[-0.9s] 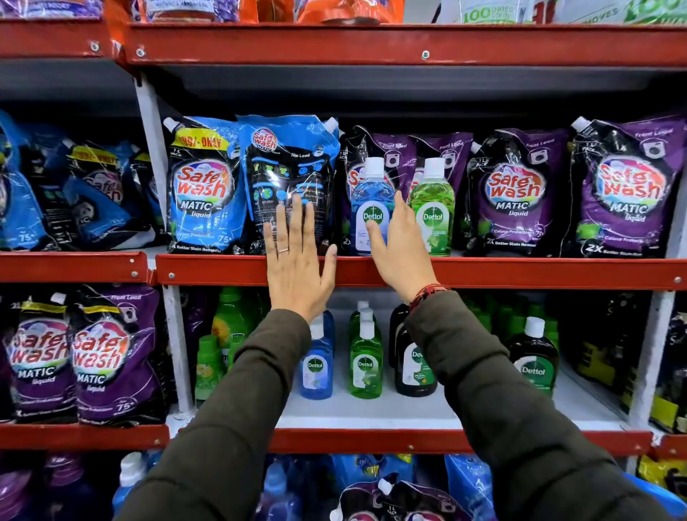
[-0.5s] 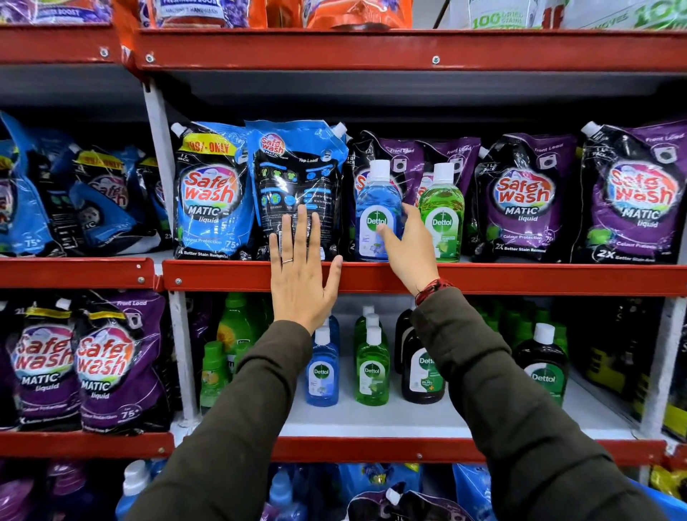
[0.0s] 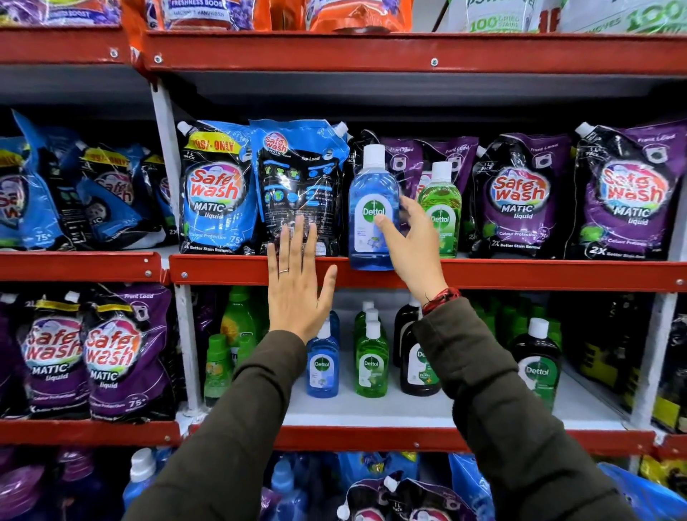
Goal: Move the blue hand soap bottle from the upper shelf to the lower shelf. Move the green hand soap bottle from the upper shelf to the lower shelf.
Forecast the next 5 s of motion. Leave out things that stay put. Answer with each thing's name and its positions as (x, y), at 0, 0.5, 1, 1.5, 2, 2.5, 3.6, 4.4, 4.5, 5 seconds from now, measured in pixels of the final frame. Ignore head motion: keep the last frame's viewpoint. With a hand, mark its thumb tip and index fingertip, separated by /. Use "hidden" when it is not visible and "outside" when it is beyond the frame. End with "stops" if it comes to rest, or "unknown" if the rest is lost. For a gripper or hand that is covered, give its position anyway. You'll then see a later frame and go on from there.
blue Dettol bottle: (374, 213) (348, 322) (320, 379) (315, 381) (338, 379) stops
green Dettol bottle: (441, 214) (441, 214) (441, 214) (441, 214) (441, 214) (441, 214) (428, 244) (385, 373) (378, 376) (373, 381)
left hand: (330, 265)/(308, 227) (306, 348)/(292, 310) (300, 424)/(286, 400) (300, 423)/(285, 399) (339, 373)/(322, 335) (395, 279)/(382, 239) (379, 305)/(373, 262) (366, 446)/(360, 417) stops
right hand: (379, 214)/(396, 194) (356, 330)/(366, 307) (330, 388)/(339, 367) (326, 391)/(335, 369) (381, 350)/(385, 329) (445, 230)/(469, 202) (441, 249)/(442, 231) (397, 382)/(400, 363) (391, 385)/(395, 367) (385, 388)/(389, 371)

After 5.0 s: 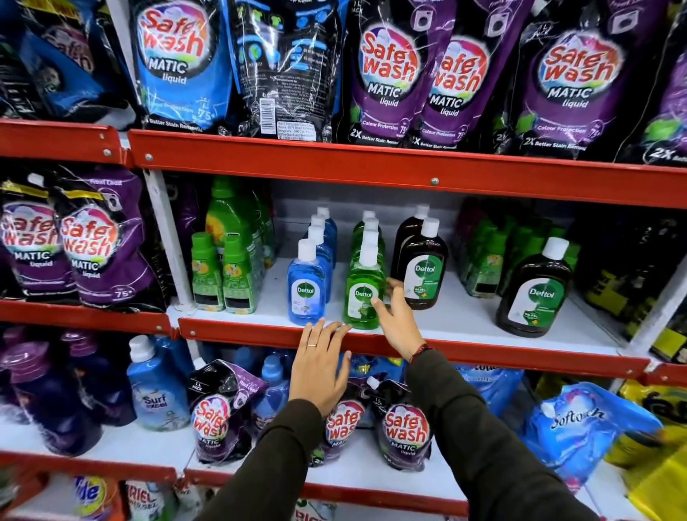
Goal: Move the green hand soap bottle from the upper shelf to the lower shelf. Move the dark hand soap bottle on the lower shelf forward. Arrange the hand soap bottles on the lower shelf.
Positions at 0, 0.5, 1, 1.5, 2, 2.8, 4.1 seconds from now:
dark brown Dettol bottle: (537, 291) (537, 291) (537, 293) (476, 286) (428, 289) stops
left hand: (346, 351)/(346, 328) (347, 350)/(345, 331) (347, 348)/(346, 330) (346, 349)/(346, 331) (347, 348)/(345, 331) (424, 309)/(401, 286) (359, 296)/(346, 277)
right hand: (376, 298)/(382, 282) (510, 278)/(542, 280) (536, 287)/(560, 280) (482, 285)/(495, 272) (433, 290)/(444, 275) (466, 296)/(451, 289) (390, 291)/(379, 281)

